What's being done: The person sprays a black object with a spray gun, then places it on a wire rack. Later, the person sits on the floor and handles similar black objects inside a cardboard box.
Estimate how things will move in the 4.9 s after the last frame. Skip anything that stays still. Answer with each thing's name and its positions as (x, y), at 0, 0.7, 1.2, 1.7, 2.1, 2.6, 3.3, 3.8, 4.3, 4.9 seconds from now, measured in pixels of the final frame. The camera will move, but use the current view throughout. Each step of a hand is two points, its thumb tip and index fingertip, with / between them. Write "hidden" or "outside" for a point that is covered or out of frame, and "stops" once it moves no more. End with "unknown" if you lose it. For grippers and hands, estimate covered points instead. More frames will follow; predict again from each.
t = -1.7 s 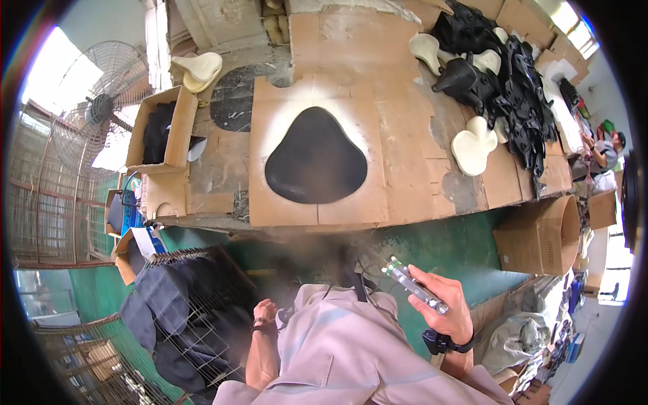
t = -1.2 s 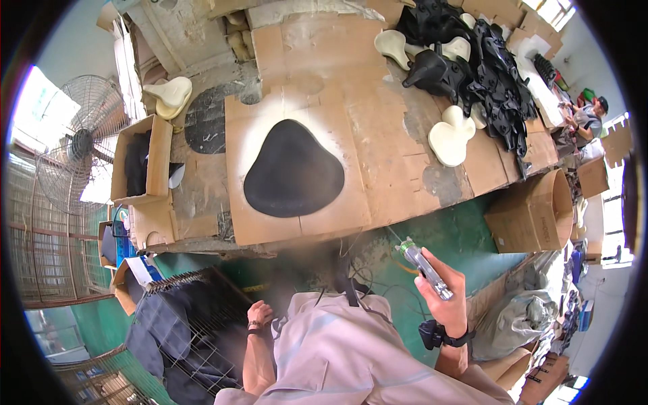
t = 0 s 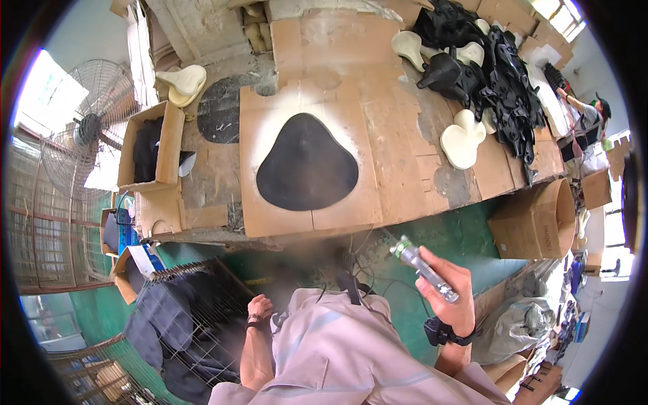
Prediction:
silver spray gun: (424, 269) (428, 272) (412, 292) (439, 292) (438, 280) (415, 258) (378, 204) stops
black saddle cover: (307, 167) (307, 167) (307, 167) (307, 167) (312, 162) (300, 130) outside outside (271, 396) outside
left hand: (263, 299)/(263, 295) (266, 301)/(264, 295) (262, 282)/(261, 280) (268, 204)/(259, 200) (268, 186)/(259, 187) (239, 172)/(244, 161) (231, 390)/(218, 382) outside outside (267, 385)/(258, 396)
right hand: (418, 287)/(421, 254) (424, 289)/(427, 255) (414, 302)/(413, 270) (436, 303)/(443, 274) (434, 289)/(440, 263) (412, 265)/(412, 238) (382, 214)/(383, 213) (381, 213)/(378, 208) (381, 215)/(376, 210) (384, 212)/(383, 209)

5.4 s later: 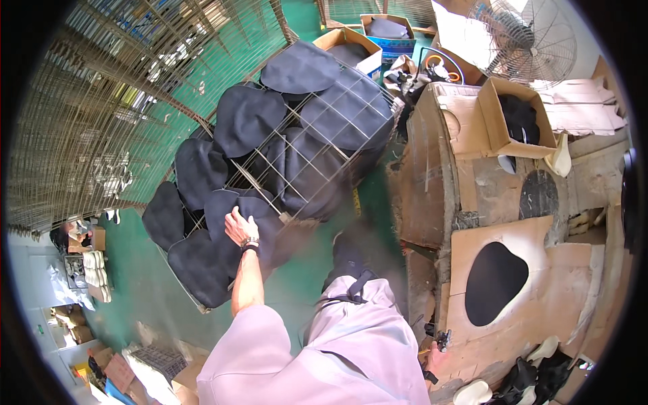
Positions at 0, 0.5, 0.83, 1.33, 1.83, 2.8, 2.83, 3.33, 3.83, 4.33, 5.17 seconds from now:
silver spray gun: (441, 339) (433, 344) (437, 383) (453, 398) (439, 402) (463, 392) (461, 392) (450, 403) (456, 401) outside outside
black saddle cover: (241, 223) (220, 247) stops
left hand: (250, 218)/(237, 208) (314, 205)/(312, 189) (367, 231)/(370, 227) (362, 230)/(359, 228) (362, 230)/(356, 229) (363, 228)/(361, 228) (362, 229)/(359, 228) (371, 226)/(374, 226) (370, 231)/(370, 229) (373, 229)/(375, 227) (470, 245)/(478, 238)
right hand: (432, 344)/(435, 344) (425, 346)/(440, 340) (429, 382)/(447, 381) (443, 399)/(468, 394) (427, 403)/(454, 397) (453, 393)/(476, 387) (451, 393)/(475, 387) (441, 402)/(464, 398) (447, 400)/(469, 398) outside outside

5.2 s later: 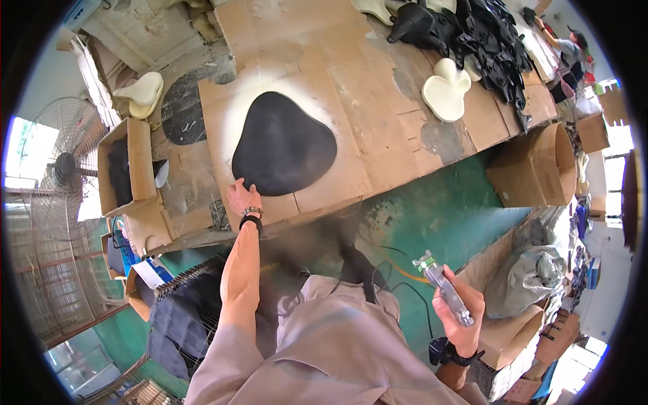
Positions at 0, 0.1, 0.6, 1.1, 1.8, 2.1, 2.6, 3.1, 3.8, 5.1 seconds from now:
silver spray gun: (446, 290) (435, 286) (414, 257) (394, 259) (336, 338) (339, 333) (352, 328) (350, 305) (401, 267) (384, 246)
black saddle cover: (281, 147) (285, 148) (267, 119) (185, 381) outside (240, 396) (244, 388) (196, 348) stops
left hand: (252, 189)/(243, 181) (251, 187)/(242, 179) (215, 149)/(217, 136) (206, 342)/(200, 331) (276, 403)/(269, 399) (284, 381)/(289, 374) (299, 379)/(297, 377) (259, 313)/(255, 312) (271, 295)/(266, 299) (271, 288)/(269, 284)
right hand: (433, 304)/(441, 272) (428, 298)/(437, 266) (414, 270)/(412, 236) (404, 267)/(383, 250) (349, 343)/(320, 333) (348, 339)/(321, 326) (366, 336)/(337, 321) (359, 316)/(340, 289) (399, 281)/(400, 246) (381, 256)/(380, 219)

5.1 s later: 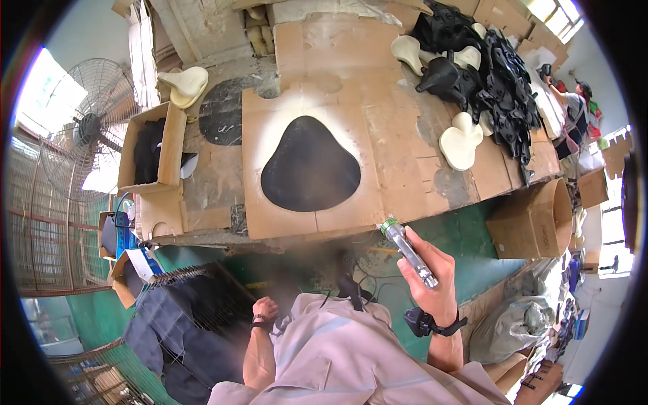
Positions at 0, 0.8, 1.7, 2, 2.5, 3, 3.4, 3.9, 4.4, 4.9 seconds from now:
silver spray gun: (409, 253) (416, 292) (402, 305) (426, 302) (425, 296) (429, 253) (435, 255) (419, 260) (359, 268) (308, 333)
black saddle cover: (310, 168) (310, 168) (310, 168) (310, 168) (310, 168) (310, 168) (316, 166) (308, 163) (242, 247) (146, 321)
left hand: (270, 300)/(268, 296) (270, 294)/(269, 290) (267, 286)/(267, 282) (267, 250)/(265, 245) (279, 202)/(268, 196) (278, 202)/(270, 195) (279, 196)/(273, 190) (275, 190)/(275, 183) (226, 276)/(227, 263) (145, 334)/(145, 332)
right hand: (404, 263)/(409, 230) (417, 302)/(419, 267) (403, 314)/(407, 282) (421, 312)/(428, 281) (424, 310)/(428, 274) (425, 265)/(431, 232) (431, 263)/(437, 235) (416, 269)/(419, 241) (366, 279)/(355, 251) (324, 352)/(300, 329)

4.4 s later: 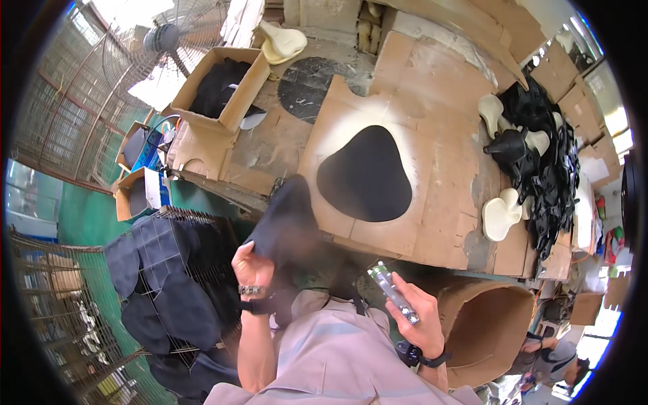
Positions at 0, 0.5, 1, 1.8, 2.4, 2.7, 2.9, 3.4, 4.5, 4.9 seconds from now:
silver spray gun: (393, 293) (329, 337) (280, 347) (237, 337) (205, 318) (236, 307) (258, 300) (300, 301) (363, 296) (419, 319)
black saddle cover: (286, 225) (158, 246) (148, 256) (158, 246) stops
wire rack shelf: hidden hidden hidden hidden hidden hidden hidden outside (194, 290) (194, 290)
left hand: (250, 244)/(256, 232) (134, 264)/(136, 262) (138, 298)/(138, 289) (130, 309)/(131, 312) unknown
right hand: (393, 304)/(396, 276) (333, 359)/(323, 330) (281, 355)/(272, 325) (245, 351)/(231, 323) (221, 330)/(206, 312) (242, 315)/(226, 297) (267, 309)/(249, 288) (309, 311)/(291, 290) (361, 315)/(368, 283) (410, 328)/(428, 303)

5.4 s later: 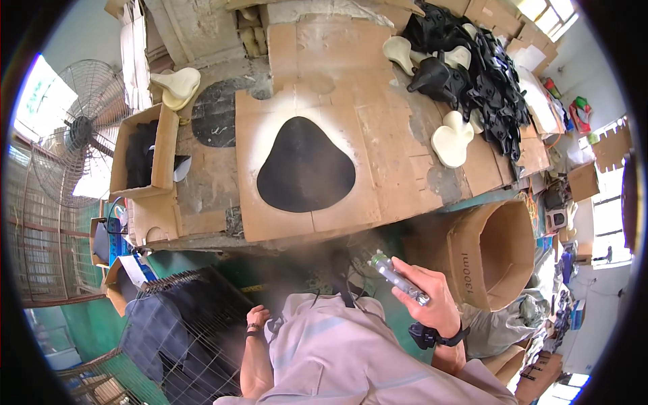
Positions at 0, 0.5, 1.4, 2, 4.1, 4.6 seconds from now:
silver spray gun: (399, 278) (384, 272) (416, 265) (414, 288) (384, 169) (384, 169)
left hand: (265, 309)/(263, 302) (256, 308)/(261, 307) (261, 302)/(261, 298) (265, 303)/(267, 301) (271, 267)/(267, 261) (299, 231)/(295, 226)
right hand: (399, 289)/(399, 259) (384, 287)/(384, 251) (411, 279)/(417, 245) (414, 298)/(416, 266) (324, 213)/(325, 210) (323, 213)/(322, 210)

